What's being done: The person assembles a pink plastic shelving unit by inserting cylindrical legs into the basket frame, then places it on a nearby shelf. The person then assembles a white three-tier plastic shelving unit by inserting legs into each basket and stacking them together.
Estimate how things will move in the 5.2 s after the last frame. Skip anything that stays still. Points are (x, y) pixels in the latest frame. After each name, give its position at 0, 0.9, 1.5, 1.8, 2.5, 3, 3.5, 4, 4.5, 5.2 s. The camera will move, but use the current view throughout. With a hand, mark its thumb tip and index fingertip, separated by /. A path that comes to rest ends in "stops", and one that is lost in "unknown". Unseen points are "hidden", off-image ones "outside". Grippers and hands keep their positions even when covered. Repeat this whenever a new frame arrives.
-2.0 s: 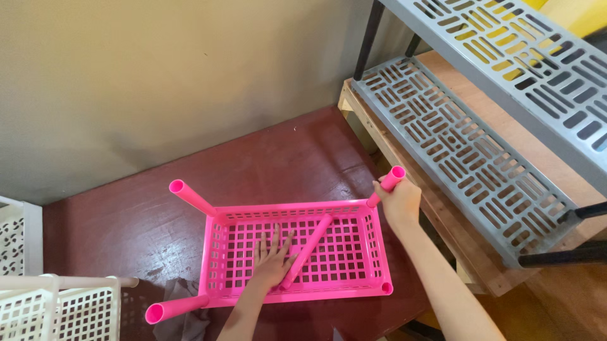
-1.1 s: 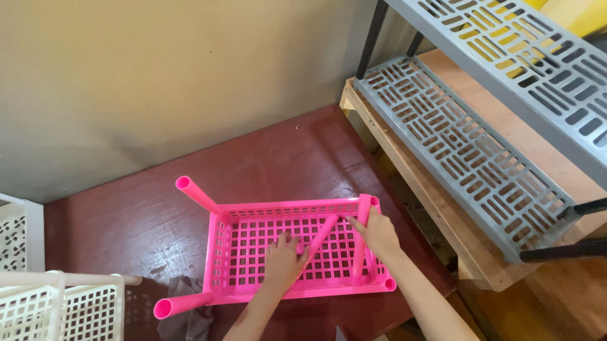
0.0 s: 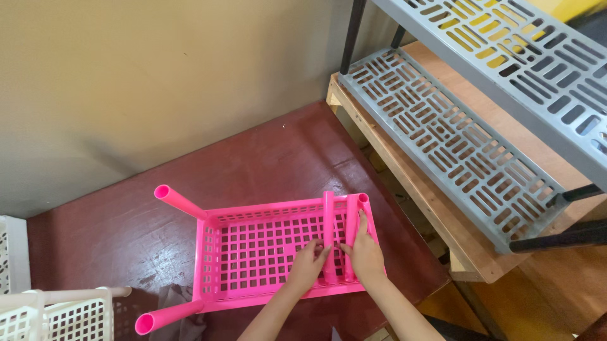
pink plastic basket tray: (284, 252) (284, 252) (288, 249) (290, 250) (290, 242) stops
pink plastic tube leg: (329, 237) (342, 234) (349, 233) stops
pink plastic tube leg: (170, 315) (170, 315) (170, 315) (170, 315) (174, 289) (173, 279) (176, 271) (169, 274) (172, 273) (174, 267)
left hand: (330, 247)/(324, 242) (327, 253)/(322, 243) (274, 279)/(271, 272) (233, 289)/(233, 281) (187, 260)/(189, 277) (179, 254)/(188, 269) (198, 249)/(192, 268) (175, 246)/(186, 262) (197, 255)/(191, 268) (196, 243)/(189, 260)
right hand: (340, 247)/(365, 212) (339, 246)/(355, 216) (299, 298)/(304, 260) (302, 304)/(300, 258) (303, 297)/(304, 253) (305, 287)/(305, 252) stops

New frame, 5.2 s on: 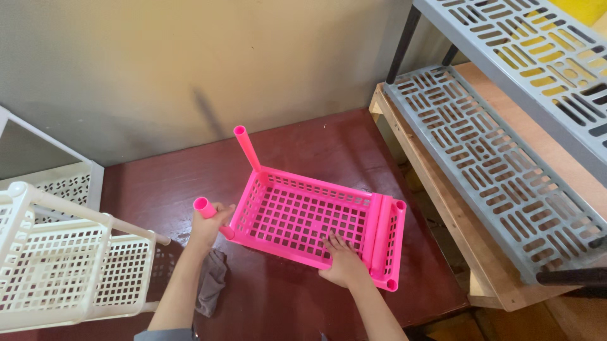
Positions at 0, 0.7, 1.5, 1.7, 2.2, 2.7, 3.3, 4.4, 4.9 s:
pink plastic tube leg: (214, 217) (315, 224) (366, 218) stops
pink plastic tube leg: (249, 150) (249, 150) (249, 150) (249, 150) (271, 131) (256, 138) (247, 142) stops
left hand: (233, 206)/(224, 219) (317, 215)/(309, 202) (348, 238)/(349, 224) (325, 211)/(325, 200) (252, 146)/(233, 140) (243, 134)/(243, 141) (242, 140)/(243, 146) (245, 136)/(245, 142) (250, 132)/(245, 137)
right hand: (322, 273)/(326, 238) (319, 252)/(339, 223) (347, 248)/(357, 224) (351, 246)/(357, 222) (351, 244)/(352, 221) (335, 253)/(333, 232) (340, 262)/(327, 231) (336, 268)/(327, 233) (336, 267)/(327, 233)

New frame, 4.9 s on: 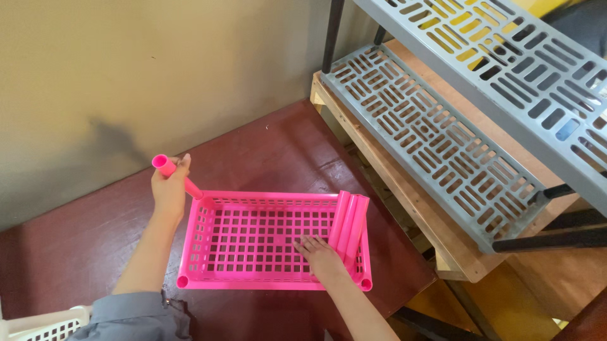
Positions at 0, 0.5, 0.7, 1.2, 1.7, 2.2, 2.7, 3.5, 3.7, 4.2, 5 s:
pink plastic basket tray: (275, 241) (276, 240) (281, 240) (273, 239) (278, 231) (299, 212) (331, 258) outside outside outside outside
pink plastic tube leg: (346, 231) (346, 231) (346, 231) (346, 231) (345, 233) (384, 233) (493, 334) outside outside outside outside
pink plastic tube leg: (357, 233) (357, 233) (357, 233) (357, 233) (356, 235) (399, 238) outside outside outside outside outside
pink plastic tube leg: (337, 226) (337, 226) (337, 226) (337, 226) (333, 229) (368, 224) (455, 303) outside outside outside outside
pink plastic tube leg: (178, 178) (186, 167) (245, 201) (320, 229) (320, 226) (348, 212) (406, 268) outside outside outside outside
left hand: (187, 158)/(183, 164) (192, 156)/(175, 143) (250, 188)/(239, 169) (307, 216)/(301, 192) (199, 212)/(185, 214) (187, 197)/(176, 200) (210, 222)/(217, 203) (499, 261)/(505, 244) (561, 264)/(563, 250) outside outside
right hand: (313, 275)/(297, 242) (311, 275)/(298, 243) (316, 268)/(299, 243) (353, 244)/(363, 224) (357, 240)/(364, 251) (397, 241)/(403, 253) (481, 333)/outside outside outside unknown

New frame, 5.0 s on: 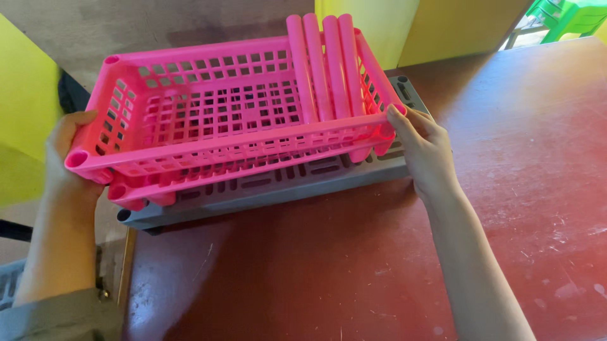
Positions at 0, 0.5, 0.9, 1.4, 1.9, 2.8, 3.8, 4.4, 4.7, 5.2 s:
pink plastic basket tray: (239, 109) (245, 110) (235, 82) (235, 82) (235, 82) hidden hidden hidden hidden hidden
pink plastic tube leg: (337, 68) (336, 70) (317, 48) (317, 48) hidden hidden hidden hidden hidden hidden
pink plastic tube leg: (353, 66) (352, 68) (332, 47) (332, 47) hidden hidden hidden hidden hidden hidden
pink plastic tube leg: (318, 68) (321, 70) (303, 50) (303, 50) (303, 50) hidden hidden hidden hidden hidden
pink plastic tube leg: (302, 69) (305, 71) (287, 52) (287, 52) (287, 52) hidden hidden hidden hidden hidden
left hand: (83, 115)/(105, 108) (78, 126)/(100, 122) (98, 173)/(100, 155) (10, 282)/(9, 259) outside outside unknown
right hand: (394, 110)/(387, 107) (400, 111)/(387, 113) (358, 144)/(382, 117) (224, 241)/(229, 205) (92, 337)/(79, 297) outside outside unknown

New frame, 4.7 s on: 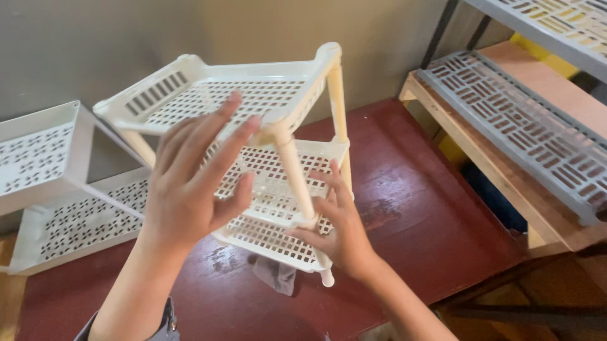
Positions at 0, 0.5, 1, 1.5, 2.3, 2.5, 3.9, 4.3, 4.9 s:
white three-tier basket rack: (261, 175) (362, 171) (374, 165) (371, 165) (367, 154) (364, 155) (358, 158) (359, 158) (371, 155)
short white plastic foot: (326, 275) (420, 279) (436, 239) (436, 219) hidden hidden hidden (446, 190) hidden
short white plastic foot: hidden (289, 244) (308, 235) (315, 236) (324, 226) (321, 228) (313, 228) (315, 227) hidden
left hand: (243, 165)/(244, 121) (292, 151)/(283, 146) (318, 182)/(312, 179) (320, 182)/(318, 189) (316, 176)/(311, 177) (317, 176)/(310, 178) (314, 176)/(304, 178) (315, 174)/(309, 178) (323, 200)/(317, 217)
right hand: (290, 235)/(299, 215) (419, 178)/(417, 162) (421, 150)/(412, 154) (421, 151)/(412, 144) (427, 160)/(431, 159) (433, 162)/(430, 166) (439, 190)/(430, 196) (442, 192)/(439, 181) (396, 199)/(397, 180)

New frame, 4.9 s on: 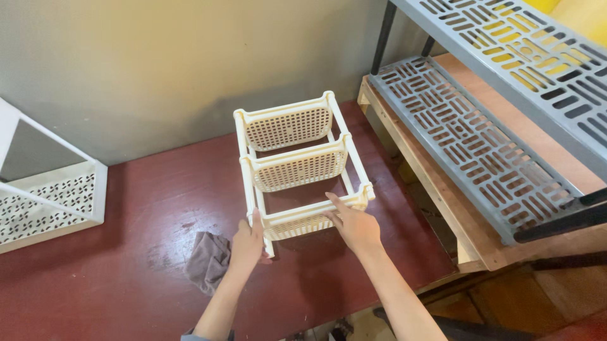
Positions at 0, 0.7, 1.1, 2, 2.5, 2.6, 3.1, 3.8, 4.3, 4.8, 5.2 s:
white three-tier basket rack: (299, 169) (298, 172) (293, 171) (288, 173) (287, 173) (288, 173) (289, 173) (293, 175) (287, 174) (296, 174) (296, 174)
short white plastic foot: hidden hidden hidden hidden hidden hidden hidden hidden (334, 218) (309, 238) (283, 245)
short white plastic foot: hidden hidden hidden (260, 247) (255, 242) (256, 242) (261, 242) (261, 267) (289, 261) (295, 247) (276, 256)
left hand: (257, 211)/(255, 227) (256, 220)/(263, 236) (255, 226)/(261, 240) (250, 226)/(266, 239) (246, 226)/(261, 243) (245, 227)/(261, 243) (251, 230)/(267, 246) (250, 256)/(267, 258) (287, 258)/(295, 251) (299, 255)/(298, 238) (288, 261)/(282, 246)
right hand: (325, 213)/(330, 193) (328, 213)/(335, 205) (328, 214)/(336, 203) (335, 214)/(337, 199) (332, 214)/(335, 199) (333, 215)/(337, 201) (337, 215)/(338, 205) (332, 217)/(335, 197) (326, 218)/(330, 200) (305, 247)/(305, 233) (289, 238)/(279, 240)

